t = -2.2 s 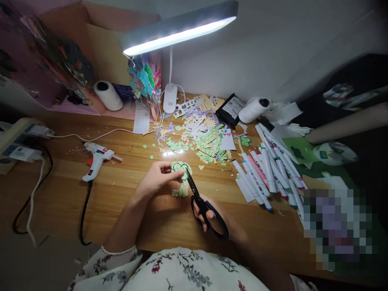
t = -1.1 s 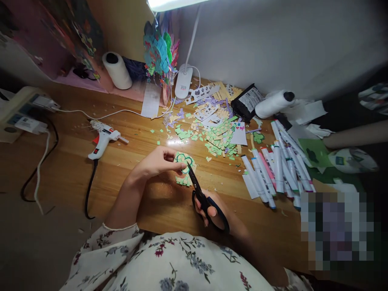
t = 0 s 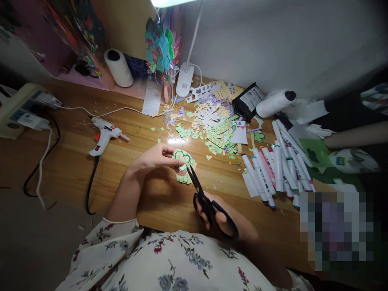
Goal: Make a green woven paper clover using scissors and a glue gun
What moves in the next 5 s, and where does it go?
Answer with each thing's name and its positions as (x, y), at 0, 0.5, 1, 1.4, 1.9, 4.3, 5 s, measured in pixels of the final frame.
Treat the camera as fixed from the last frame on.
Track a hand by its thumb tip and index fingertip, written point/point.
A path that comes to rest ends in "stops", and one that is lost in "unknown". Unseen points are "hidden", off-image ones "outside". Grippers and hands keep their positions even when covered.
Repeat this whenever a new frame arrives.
black scissors: (206, 204) (236, 212) (218, 208) (221, 206) (222, 202) (214, 203) (211, 204)
green woven paper clover: (183, 160) (196, 163) (200, 167) (203, 169) (208, 165) (199, 171) (193, 170)
left hand: (186, 165)/(183, 167) (199, 169)/(197, 169) (207, 171)/(200, 172) (208, 173)/(205, 172) (210, 165)/(202, 168) (205, 173)/(197, 176) (198, 174)/(190, 175)
right hand: (226, 217)/(201, 214) (269, 234)/(227, 225) (235, 224)/(200, 214) (234, 218)/(200, 211) (232, 218)/(201, 209) (220, 218)/(197, 208) (207, 215)/(199, 209)

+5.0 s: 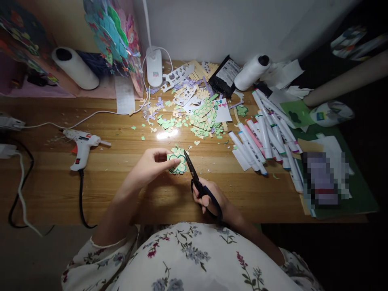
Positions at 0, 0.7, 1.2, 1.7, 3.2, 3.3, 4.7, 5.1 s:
black scissors: (201, 188) (226, 147) stops
green woven paper clover: (176, 160) (154, 164) (150, 164) (152, 163) (151, 162) (151, 162) (157, 161) (157, 161)
white hot glue gun: (83, 145) (83, 145) (83, 145) (83, 145) (194, 157) (193, 157) (204, 177) (200, 183)
green woven paper offcut: (178, 171) (178, 171) (183, 155) (195, 135) stops
left hand: (184, 163)/(177, 165) (161, 163)/(159, 166) (156, 160)/(157, 166) (156, 161)/(156, 160) (163, 182)/(164, 175) (155, 173)/(157, 172) (158, 171)/(161, 169) (157, 169)/(160, 167)
right hand: (201, 200)/(196, 196) (208, 159)/(210, 148) (190, 166)/(187, 162) (205, 148)/(206, 136) (176, 178)/(170, 173) (178, 179)/(169, 176) (190, 188)/(187, 187) (187, 191)/(189, 202)

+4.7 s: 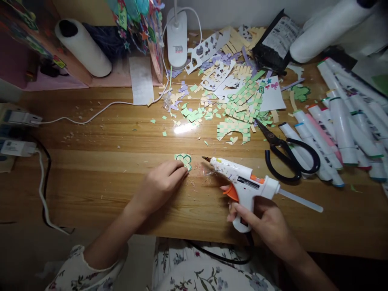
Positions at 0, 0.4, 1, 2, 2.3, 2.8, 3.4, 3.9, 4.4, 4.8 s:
white hot glue gun: (244, 184) (239, 192) (240, 193) (241, 190) (242, 190) (241, 189) (237, 186) (239, 185) (238, 186) (234, 186)
left hand: (185, 175)/(187, 173) (184, 173)/(186, 170) (183, 172)/(187, 169) (192, 169)/(187, 171) (191, 170)/(191, 170) (192, 172)/(192, 172) (188, 169)/(192, 170) stops
right hand: (232, 202)/(225, 199) (228, 206)/(229, 220) (229, 207)/(218, 202) (229, 202)/(228, 216) (228, 202)/(227, 220) (229, 201)/(227, 217) (230, 197)/(230, 225) (232, 197)/(233, 228) stops

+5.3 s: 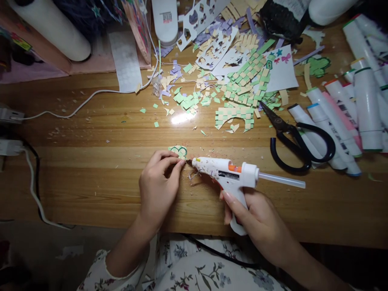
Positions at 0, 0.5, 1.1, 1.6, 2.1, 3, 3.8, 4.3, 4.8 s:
white hot glue gun: (230, 177) (231, 176) (231, 177) (232, 177) (243, 178) (242, 180) (248, 182) (249, 181) (251, 180)
left hand: (182, 161)/(184, 162) (182, 161)/(184, 162) (181, 161)/(184, 162) (182, 161)/(184, 162) (182, 160)/(184, 161) (182, 167)/(185, 166) (180, 156)/(184, 145) (181, 159)/(181, 148) (173, 149)/(167, 145)
right hand: (223, 191)/(227, 218) (225, 190)/(230, 220) (225, 191)/(230, 221) (225, 190)/(227, 222) (231, 191)/(233, 225) (230, 194)/(231, 226) (235, 195)/(235, 229) (236, 192)/(233, 221) (239, 193)/(230, 220)

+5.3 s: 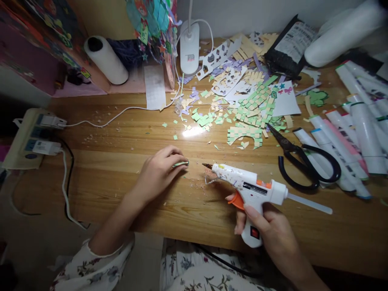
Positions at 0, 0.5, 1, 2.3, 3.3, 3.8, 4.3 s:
green woven paper clover: (181, 164) (184, 162) (184, 164) (178, 161) (203, 169) (218, 187) (219, 189)
white hot glue gun: (252, 189) (237, 186) (232, 185) (241, 184) (278, 177) (271, 167) (277, 171)
left hand: (186, 166)/(188, 164) (185, 164)/(186, 166) (185, 164)/(187, 167) (180, 164)/(173, 161) (205, 163)/(202, 167) (222, 181)/(222, 187) (224, 183)/(221, 187)
right hand: (241, 201)/(233, 217) (226, 197)/(222, 215) (222, 197)/(223, 224) (233, 195)/(230, 218) (244, 190)/(239, 192) (230, 189)/(237, 178) (232, 192)/(238, 175)

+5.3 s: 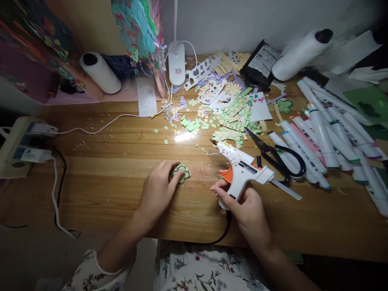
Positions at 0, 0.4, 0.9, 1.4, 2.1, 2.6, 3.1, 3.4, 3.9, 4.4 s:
white hot glue gun: (241, 171) (220, 176) (134, 160) (219, 180) (252, 203) (239, 203) (211, 191) (129, 165) (109, 163) (113, 161)
left hand: (182, 170)/(180, 166) (196, 214)/(193, 207) (129, 193)/(129, 185) (199, 216)/(202, 202) (190, 177)/(191, 177) (187, 174)/(188, 172) (196, 222)/(195, 209) (128, 187)/(127, 181) (171, 174)/(165, 165) (125, 170)/(109, 166)
right hand: (215, 186)/(217, 185) (207, 194)/(198, 189) (194, 171)/(190, 169) (201, 200)/(190, 184) (233, 216)/(223, 215) (230, 211)/(219, 208) (199, 212)/(192, 190) (199, 187)/(192, 181) (234, 170)/(231, 169) (232, 177)/(228, 178)

